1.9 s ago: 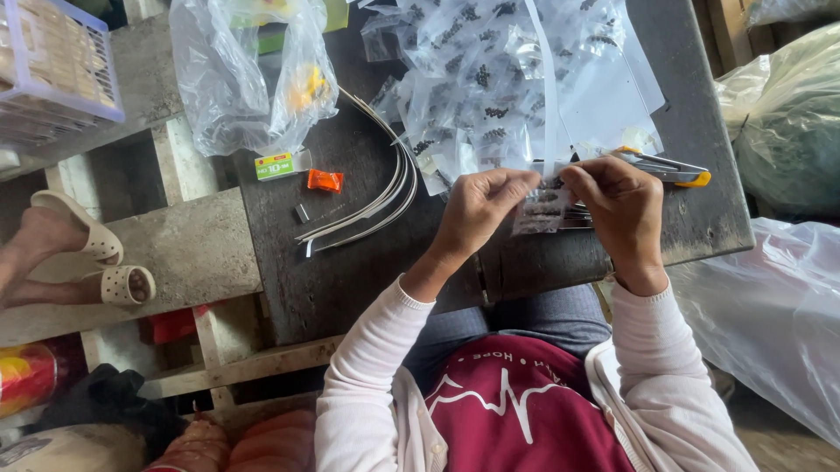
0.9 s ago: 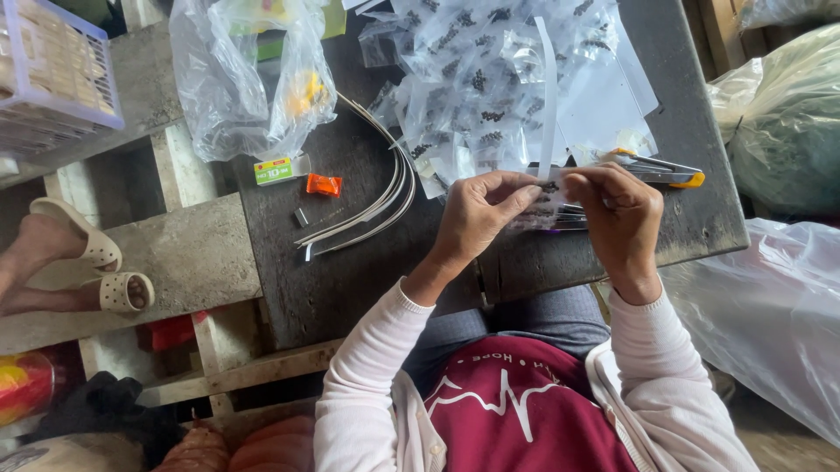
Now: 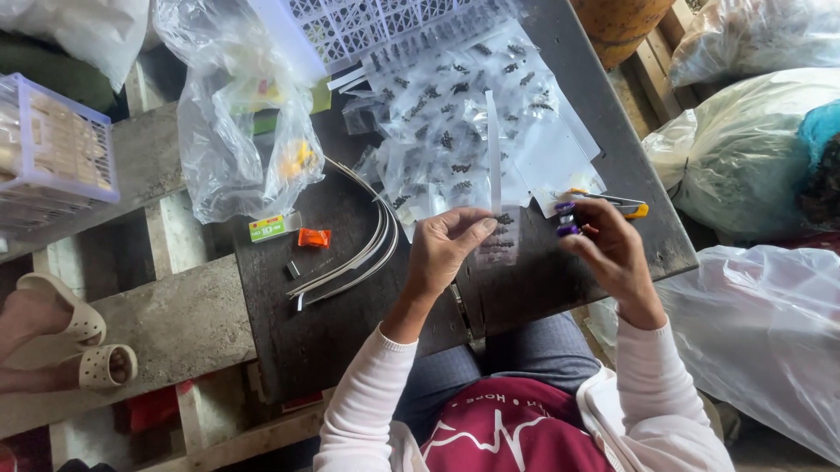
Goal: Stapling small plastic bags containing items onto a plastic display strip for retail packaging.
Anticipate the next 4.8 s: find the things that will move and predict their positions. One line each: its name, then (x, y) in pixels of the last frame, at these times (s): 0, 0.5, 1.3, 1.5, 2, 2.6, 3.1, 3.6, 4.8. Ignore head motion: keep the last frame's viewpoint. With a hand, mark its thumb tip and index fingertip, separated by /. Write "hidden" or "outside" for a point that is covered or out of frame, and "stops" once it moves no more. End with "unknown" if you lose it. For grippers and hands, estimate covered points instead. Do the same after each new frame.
white plastic display strip with stapled packets: (496, 194) (505, 203) (524, 208) (526, 209) (535, 210) (510, 197) (364, 170) (333, 170) (475, 189)
purple and metal stapler: (572, 220) (566, 211) (535, 228) (536, 227) (537, 227) (572, 247) (556, 255) stops
left hand: (500, 224)/(499, 217) (500, 231)/(504, 216) (507, 232)/(505, 219) (507, 231)/(506, 221) (510, 232)/(509, 221) (506, 232)/(508, 223) (375, 187)/(371, 179) (344, 190)/(348, 185) (481, 222)/(479, 220)
right hand: (557, 241)/(564, 200) (555, 234)/(546, 190) (509, 247)/(507, 214) (510, 246)/(508, 213) (508, 241)/(509, 215) (548, 266)/(550, 219) (510, 175)/(509, 170) (446, 123)/(437, 116) (526, 147)/(489, 136)

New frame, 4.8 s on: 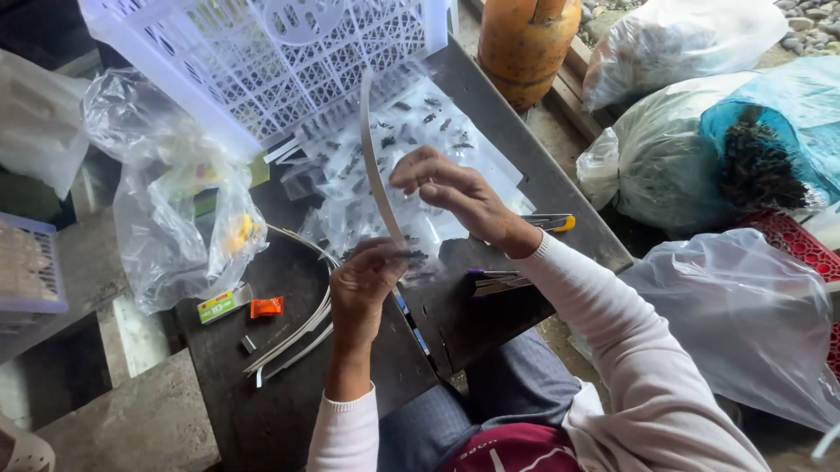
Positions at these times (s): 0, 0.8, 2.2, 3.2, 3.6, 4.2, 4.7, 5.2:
white plastic display strip with stapled packets: (395, 233) (421, 233) (412, 232) (392, 229) (398, 231) (400, 222) (396, 224) (391, 227)
small clear packet of dark items: hidden hidden hidden (423, 186) (406, 239) (406, 241) (402, 245) (402, 251)
left hand: (407, 263)/(406, 261) (427, 254)/(422, 249) (420, 253)/(415, 247) (406, 250)/(399, 245) (402, 262)/(399, 247) (405, 264)/(407, 246) (384, 256)/(397, 243) (396, 253)/(395, 244)
right hand: (420, 188)/(388, 184) (413, 229)/(416, 230) (407, 232)/(416, 235) (423, 179)/(423, 168) (402, 225)/(408, 227) (398, 228)/(407, 229) (395, 231)/(403, 227) (391, 238)/(400, 231)

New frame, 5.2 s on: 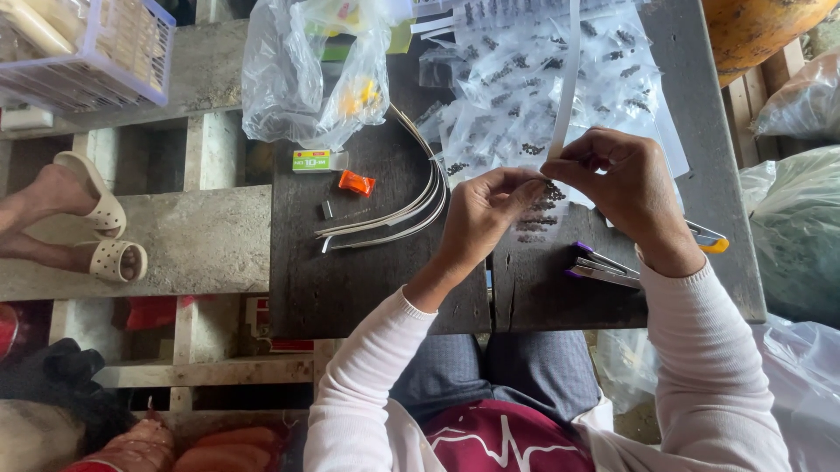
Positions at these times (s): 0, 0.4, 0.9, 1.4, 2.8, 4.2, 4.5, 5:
white plastic display strip with stapled packets: (553, 157) (544, 164) (537, 159) (534, 154) (545, 145) (539, 156) stops
small clear packet of dark items: (549, 189) (543, 186) (539, 180) (537, 175) (546, 163) (543, 177) stops
left hand: (544, 187)/(545, 177) (538, 188)/(538, 175) (532, 179)/(532, 174) (525, 176)/(528, 171) (547, 187)/(542, 168) (531, 182)/(534, 167) stops
right hand: (545, 169)/(558, 166) (562, 158)/(554, 163) (562, 164)/(556, 154) (561, 174)/(553, 161) (554, 134)/(565, 153) (586, 124)/(556, 141) (556, 153)/(561, 170) (564, 144)/(560, 169)

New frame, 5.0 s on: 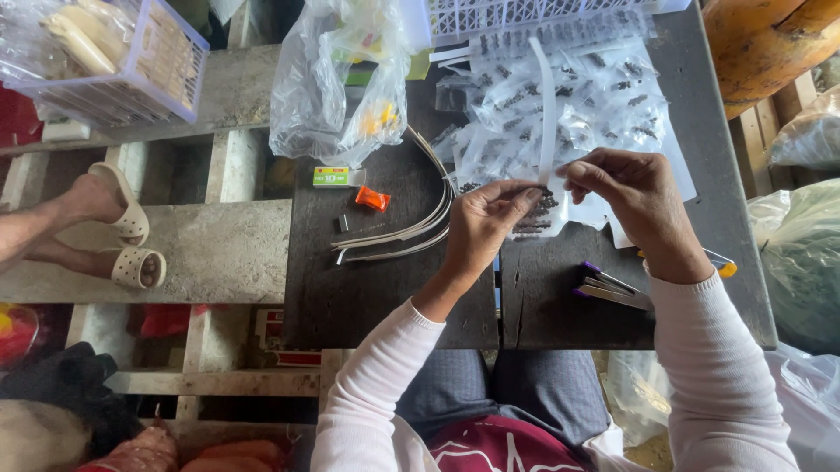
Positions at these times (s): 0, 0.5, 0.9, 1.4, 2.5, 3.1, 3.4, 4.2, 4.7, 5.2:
white plastic display strip with stapled packets: (545, 173) (553, 174) (556, 174) (553, 175) (549, 176) (548, 176) (536, 180) (582, 217) (603, 218) (613, 222)
purple and metal stapler: (612, 286) (612, 286) (612, 286) (612, 286) (612, 286) (612, 286) (612, 286) (640, 272) (651, 246) (625, 249)
small clear packet of dark items: (546, 194) (551, 197) (557, 203) (550, 197) (548, 201) (547, 202) (540, 200) (578, 236) (596, 243) (592, 242)
left hand: (535, 201)/(536, 186) (552, 198)/(550, 189) (556, 198)/(554, 190) (542, 179)/(544, 188) (545, 198)/(544, 189) (549, 200)/(549, 193) (530, 199)/(532, 191) (569, 237)/(574, 226) (584, 250)/(587, 236) (587, 254)/(591, 236)
right hand: (569, 165)/(565, 188) (550, 175)/(552, 181) (548, 181)/(556, 191) (538, 178)/(548, 189) (545, 183)/(547, 184) (541, 179)/(549, 183) (597, 252)/(608, 222) (629, 296)/(644, 258) (627, 267)/(625, 220) (597, 268)/(605, 237)

